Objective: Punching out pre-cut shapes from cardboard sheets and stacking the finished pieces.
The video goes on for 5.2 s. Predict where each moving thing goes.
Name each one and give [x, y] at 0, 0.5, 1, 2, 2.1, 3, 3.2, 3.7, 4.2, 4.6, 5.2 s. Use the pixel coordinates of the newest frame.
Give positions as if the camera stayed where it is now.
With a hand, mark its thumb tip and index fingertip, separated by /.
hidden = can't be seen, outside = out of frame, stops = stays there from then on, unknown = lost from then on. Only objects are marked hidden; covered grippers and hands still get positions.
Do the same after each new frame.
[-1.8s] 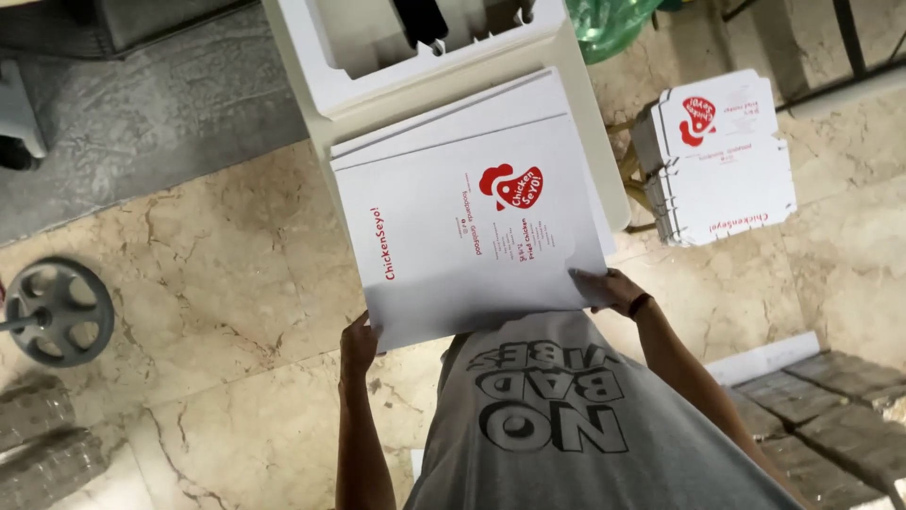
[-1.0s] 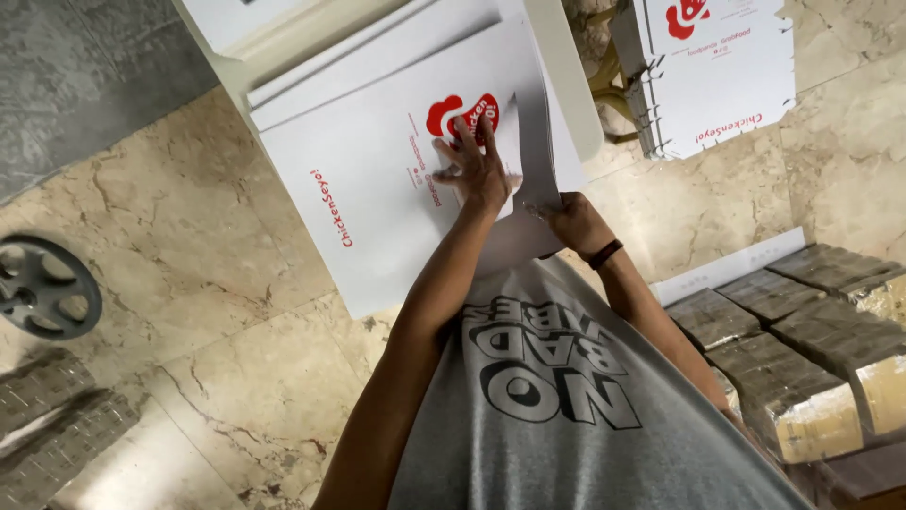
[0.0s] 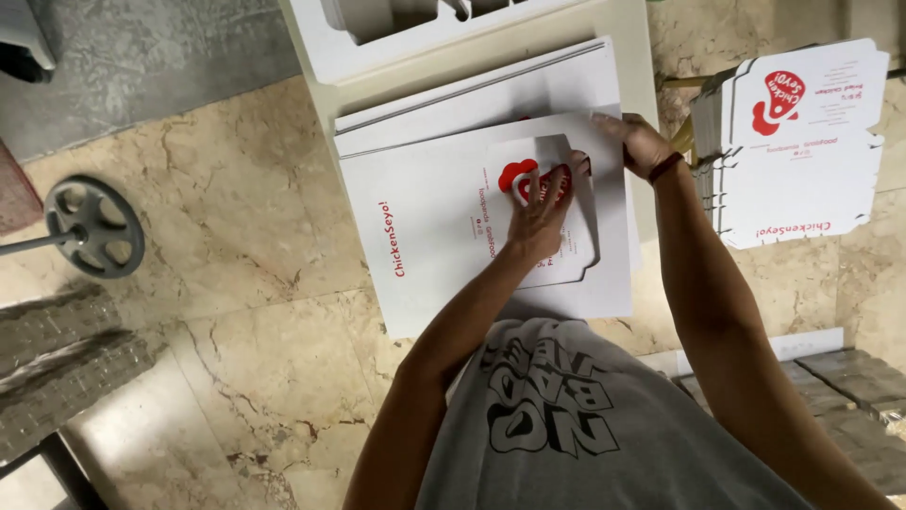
printed cardboard box blank: [488, 224] [491, 231] [477, 216] [487, 216] [484, 217] [485, 218] [483, 225] [490, 221] [486, 219] [488, 215] [524, 227]
left hand: [550, 225]/[571, 186] [540, 239]/[541, 177] [500, 250]/[534, 210] [516, 266]/[532, 228] [511, 240]/[535, 225] [492, 266]/[534, 235] [498, 281]/[536, 234] [472, 272]/[498, 236] [441, 301]/[457, 245] [427, 275]/[463, 244] [454, 195]/[438, 157]
right hand: [592, 122]/[592, 135] [543, 141]/[549, 158] [618, 308]/[640, 308] [514, 299]/[525, 306] [519, 309]/[514, 301] [516, 285]/[518, 304] [506, 303]/[506, 299] [524, 295]/[515, 295] [459, 319]/[452, 303] [454, 327]/[450, 312] [504, 315]/[509, 312]

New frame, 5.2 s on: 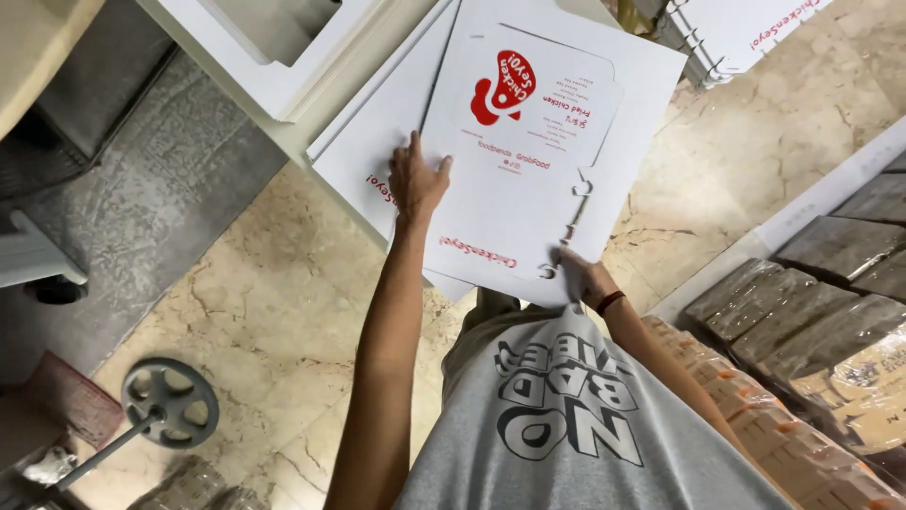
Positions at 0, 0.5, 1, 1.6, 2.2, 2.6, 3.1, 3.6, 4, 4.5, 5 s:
printed cardboard box blank: [529, 153] [535, 149] [488, 182] [499, 178] [490, 166] [497, 185] [486, 186] [490, 193] [494, 144] [491, 145] [490, 151]
left hand: [449, 156]/[417, 133] [460, 200]/[460, 194] [536, 273]/[539, 268] [552, 202]/[527, 182] [584, 164]/[560, 110] [584, 164]/[561, 112] [482, 193]/[449, 186] [436, 307]/[430, 303] [449, 263]/[425, 273] [615, 126]/[572, 66] [610, 120]/[576, 76]
right hand: [560, 250]/[563, 249] [637, 232]/[644, 217] [588, 70]/[595, 10] [618, 131]/[626, 136] [580, 86]/[578, 86] [582, 111]/[609, 109] [610, 130]/[611, 121] [606, 145]/[609, 138] [587, 83]/[606, 82] [583, 82]/[617, 79] [600, 100]/[624, 90]

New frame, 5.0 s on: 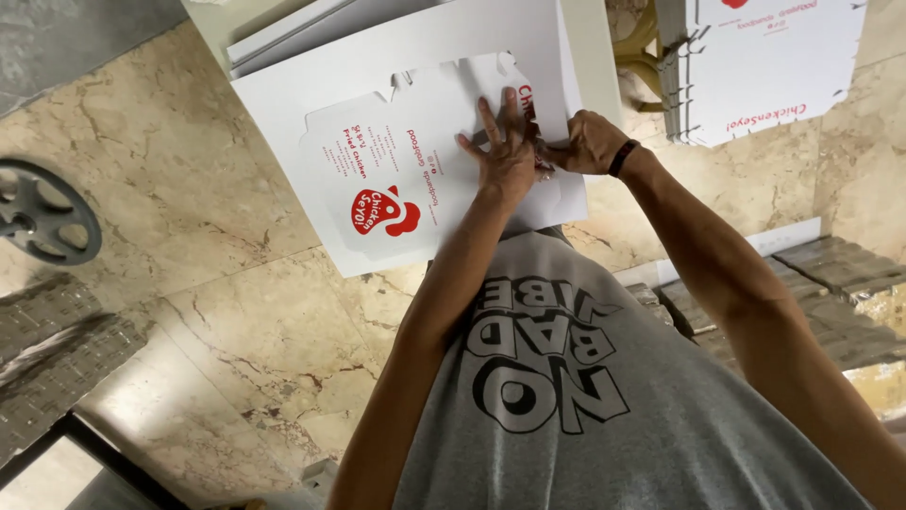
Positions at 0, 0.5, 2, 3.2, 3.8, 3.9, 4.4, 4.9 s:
printed cardboard box blank: [422, 149] [426, 147] [435, 145] [432, 169] [437, 167] [442, 169] [446, 152] [446, 152]
left hand: [546, 167]/[536, 109] [544, 179]/[535, 108] [510, 202]/[516, 140] [457, 227]/[469, 169] [450, 215]/[479, 169] [453, 217]/[479, 170] [346, 236]/[297, 215] [362, 233]/[324, 233]
right hand: [540, 152]/[564, 154] [565, 166]/[589, 192] [528, 210]/[521, 236] [468, 231]/[472, 259] [460, 243]/[449, 263] [463, 239]/[453, 273] [529, 227]/[534, 226] [564, 170]/[605, 140]

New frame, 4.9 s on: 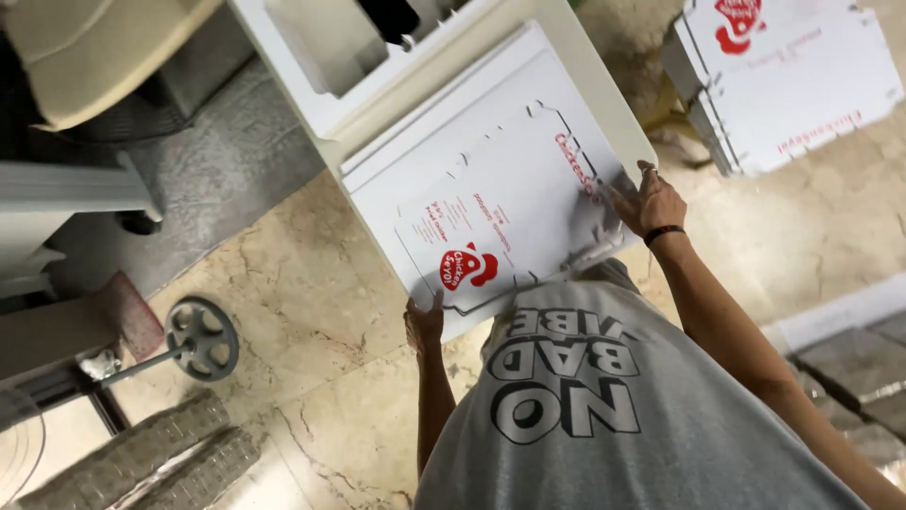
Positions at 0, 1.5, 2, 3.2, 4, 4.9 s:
printed cardboard box blank: [503, 210] [506, 211] [506, 211] [506, 211] [510, 214] [608, 143]
white cardboard offcut frame: hidden [405, 82] outside outside stops
left hand: [440, 290]/[410, 298] [343, 201]/[297, 198] [312, 66]/[276, 69] [373, 177]/[337, 166] [437, 255]/[410, 251] [487, 157]/[476, 137]
right hand: [607, 198]/[639, 167] [530, 15]/outside outside unknown

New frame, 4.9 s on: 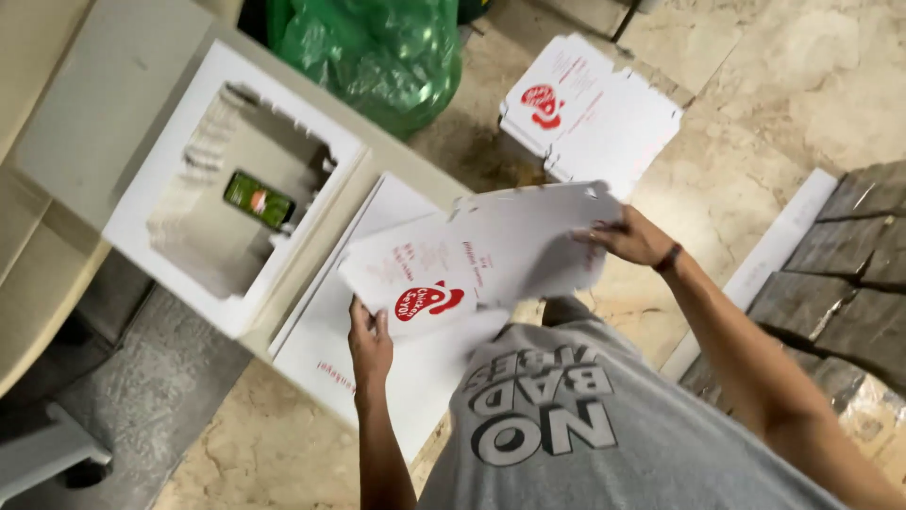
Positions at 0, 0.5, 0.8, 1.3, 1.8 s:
printed cardboard box blank: [481, 255] [619, 125] [591, 119] stops
left hand: [387, 308]/[372, 295] [524, 88]/[529, 65] [532, 96]/[502, 72] [531, 117]/[514, 115] [526, 100]/[501, 88]
right hand: [576, 238]/[581, 235] [697, 153]/[714, 149] [657, 137]/[688, 143] [582, 67]/[588, 46] [659, 122]/[685, 120]

